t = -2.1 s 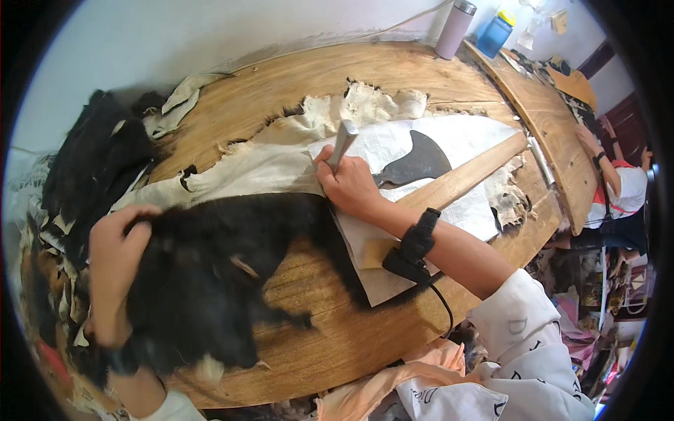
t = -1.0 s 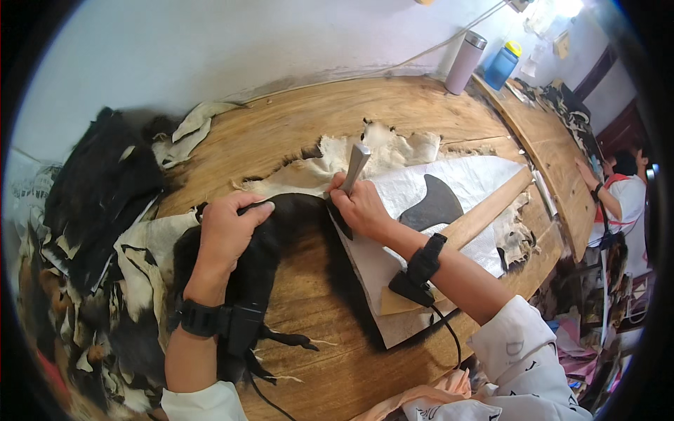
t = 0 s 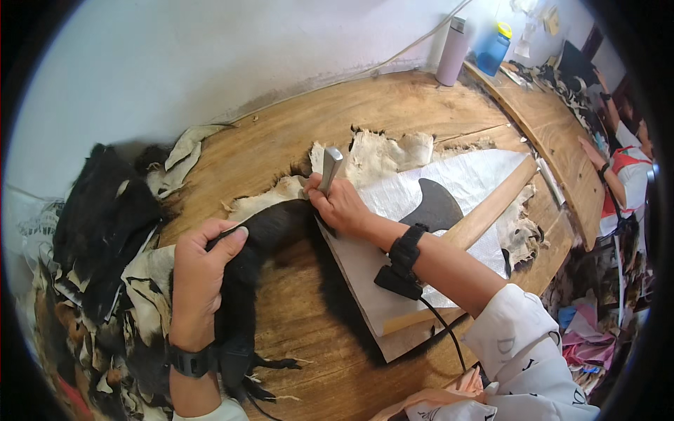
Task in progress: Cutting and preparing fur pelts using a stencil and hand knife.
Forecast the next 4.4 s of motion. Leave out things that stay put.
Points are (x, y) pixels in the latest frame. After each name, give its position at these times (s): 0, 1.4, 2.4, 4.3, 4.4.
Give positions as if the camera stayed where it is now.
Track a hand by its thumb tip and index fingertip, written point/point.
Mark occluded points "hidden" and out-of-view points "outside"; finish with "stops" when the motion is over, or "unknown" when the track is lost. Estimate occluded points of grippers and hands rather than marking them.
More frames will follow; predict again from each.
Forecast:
silver-handled curved knife: (327, 179) (453, 183) (448, 150) (493, 212) (495, 213)
white pattern stencil: (421, 237) (421, 237) (421, 244) (451, 238) (451, 238)
large pelt, cream skin side up: (379, 158) (379, 158) (379, 172) (376, 271) (376, 271)
broad black fur offcut: (240, 284) (128, 282) (183, 319) stops
left hand: (243, 234)/(244, 228) (155, 316)/(148, 298) (317, 251)/(310, 239) (413, 343)/(408, 309) (412, 342)/(407, 311)
right hand: (312, 190)/(312, 192) (471, 204)/(464, 200) (458, 159)/(453, 149) (490, 219)/(490, 219) (495, 220)/(492, 224)

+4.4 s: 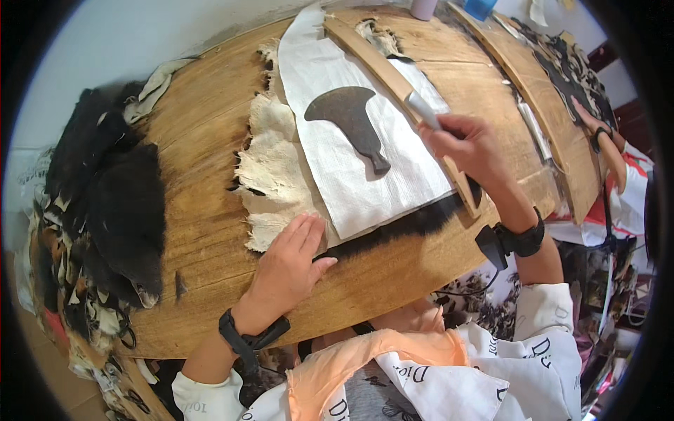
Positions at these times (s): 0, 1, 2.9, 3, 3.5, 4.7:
silver-handled curved knife: (434, 124) (361, 194) (333, 138) (333, 146) (329, 126) (304, 73)
large pelt, cream skin side up: (290, 174) (287, 170) (277, 123) (276, 124) (299, 147) (299, 147)
tapered fur strip with cream backing: hidden hidden hidden hidden (270, 163) (231, 148)
left hand: (328, 261)/(322, 222) (324, 244)/(328, 237) (301, 190)/(300, 180) (300, 187)/(300, 180) (295, 173)/(296, 168) (227, 114)/(238, 110)
right hand: (432, 130)/(431, 137) (338, 207)/(335, 204) (312, 150)/(310, 147) (315, 160)/(315, 157) (313, 141)/(310, 142) (288, 87)/(289, 88)

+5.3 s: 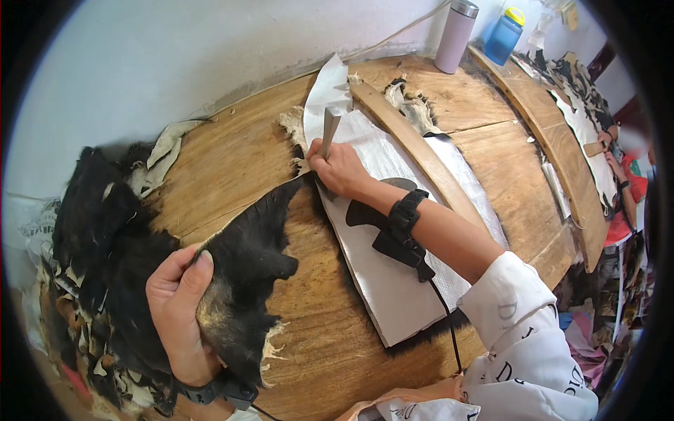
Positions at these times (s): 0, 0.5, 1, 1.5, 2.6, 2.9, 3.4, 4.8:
silver-handled curved knife: (327, 142) (324, 128) (343, 128) (450, 141) (378, 332) (378, 328) (313, 304) (288, 275)
tapered fur strip with cream backing: (247, 268) (250, 281) (245, 287) (259, 296) (284, 308) (294, 311) (292, 308) (331, 273)
left hand: (205, 257)/(208, 244) (206, 299)/(207, 284) (217, 303)/(218, 296) (254, 345)/(266, 334) (313, 330)/(342, 300) (311, 345)/(329, 315) (313, 363)/(314, 353) (204, 368)/(202, 357)
right hand: (312, 155)/(314, 156) (309, 139)/(308, 140) (329, 141)/(324, 141) (457, 118)/(440, 109) (361, 318)/(327, 325) (362, 313)/(330, 322) (297, 321)/(293, 317) (273, 295)/(276, 292)

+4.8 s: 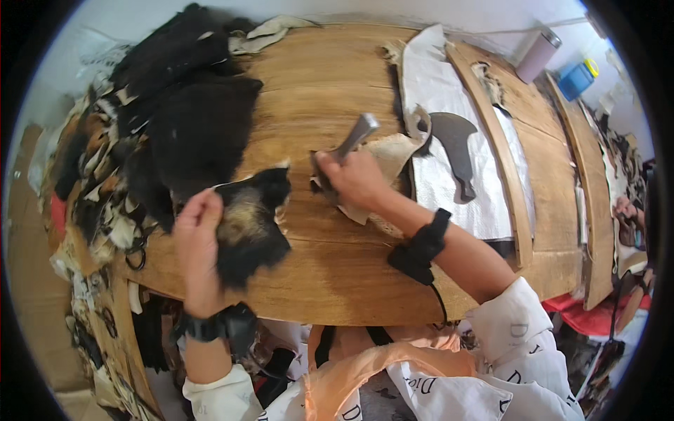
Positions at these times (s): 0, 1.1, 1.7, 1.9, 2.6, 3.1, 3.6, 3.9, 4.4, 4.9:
silver-handled curved knife: (345, 149) (486, 157) (564, 212) (554, 208) (538, 182) (522, 184) (515, 91) (442, 38) (456, 49) (499, 159)
white pattern stencil: (451, 153) (451, 153) (451, 153) (451, 153) (451, 153) (457, 153) (465, 133) (448, 103) (458, 96) (454, 115)
dark iron fan-shaped blade: (454, 144) (454, 144) (454, 144) (454, 144) (454, 144) (454, 144) (491, 150) (469, 106) (459, 80) (455, 80)
flat wooden slat: (497, 142) (495, 117) (566, 184) (563, 179) (574, 187) stops
large pelt, cream skin side up: (402, 116) (402, 116) (402, 116) (402, 116) (402, 116) (486, 69) (419, 83) (397, 111) (408, 110) (406, 126)
tapered fur strip with cream backing: (384, 163) (359, 175) (301, 71) (289, 78) stops
left hand: (218, 199)/(220, 192) (322, 182)/(329, 159) (349, 81)/(375, 66) (376, 87)/(401, 81) (394, 87)/(414, 85) (389, 83)/(403, 82) (422, 196)/(421, 194) (471, 171)/(467, 171) (464, 124)/(470, 115) (477, 168)/(474, 134)
right hand: (324, 160)/(325, 164) (483, 164)/(489, 146) (558, 219)/(563, 205) (553, 217)/(559, 205) (524, 181)/(526, 196) (512, 191)/(518, 199) (497, 93)/(497, 93) (423, 45)/(426, 49) (458, 58)/(460, 51) (498, 162)/(498, 151)

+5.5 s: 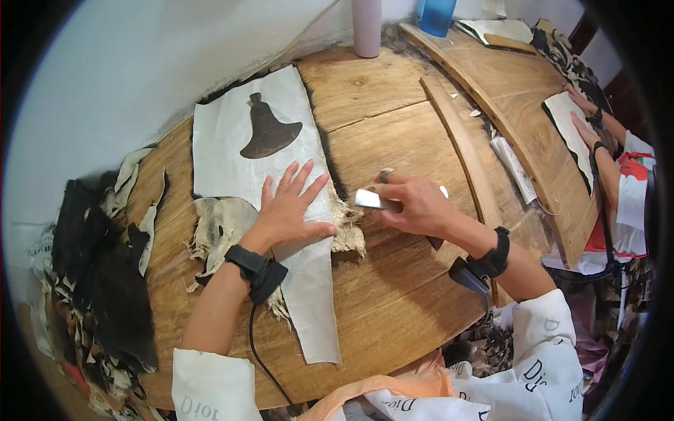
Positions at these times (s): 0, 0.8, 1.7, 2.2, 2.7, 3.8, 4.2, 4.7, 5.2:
silver-handled curved knife: (384, 203) (337, 340) (301, 215) (306, 227) (306, 261) (299, 186) (295, 173) (371, 256) (451, 165)
small ragged cream pelt scrap: (347, 226) (347, 226) (347, 224) (348, 222) (343, 216) (353, 208) (382, 171) hidden hidden
left hand: (335, 233)/(323, 178) (342, 331)/(362, 288) (324, 216)/(323, 222) (336, 238)/(324, 228) (338, 290)/(326, 252) (337, 190)/(319, 186) (325, 166)/(319, 173) (364, 270)/(360, 266) (295, 236)/(278, 198)
right hand: (379, 213)/(377, 199) (332, 338)/(327, 327) (357, 266)/(353, 257) (360, 265)/(356, 256) (352, 253)/(354, 250) (361, 203)/(355, 207) (405, 208)/(400, 209) (379, 297)/(365, 253) (438, 171)/(443, 160)

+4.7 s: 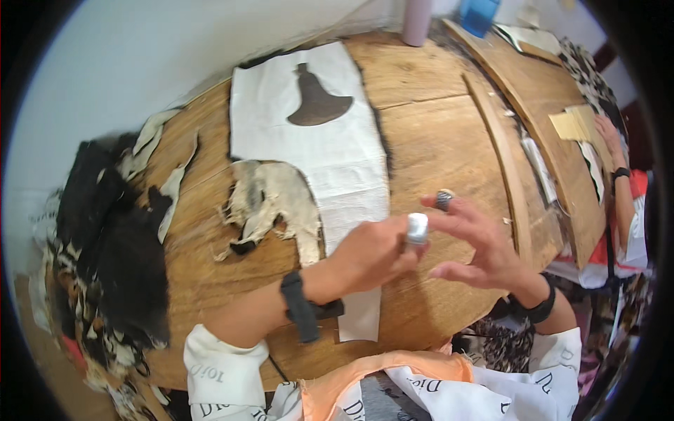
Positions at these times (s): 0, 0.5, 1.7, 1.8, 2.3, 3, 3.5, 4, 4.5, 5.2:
silver-handled curved knife: (417, 232) (486, 157) (473, 196) (486, 201) (487, 193) (513, 173) (538, 178) (510, 144) (415, 158) (414, 173)
white pattern stencil: (321, 147) (321, 147) (351, 144) (348, 133) (300, 115) (311, 117) stops
flat wooden slat: (505, 163) (494, 148) (437, 172) (374, 158) (454, 169) (477, 171) (459, 166) stops
large pelt, cream skin side up: (274, 200) (274, 200) (274, 200) (274, 200) (274, 200) (274, 200) (274, 200) (274, 200) (274, 200) (320, 199)
left hand: (410, 245)/(405, 241) (337, 209)/(318, 170) (372, 190)/(382, 172) (369, 174)/(377, 153) (343, 92)/(342, 92) (404, 195)/(402, 155) (402, 200)/(406, 153) (417, 233)/(400, 184) (407, 242)/(405, 228) (405, 217)/(405, 209)
right hand: (430, 269)/(423, 224) (475, 161)/(478, 152) (476, 204)/(465, 182) (476, 203)/(465, 180) (494, 201)/(483, 176) (504, 175)/(505, 177) (521, 171)/(520, 171) (507, 97)/(496, 106) (405, 177)/(391, 177) (409, 194)/(401, 193)

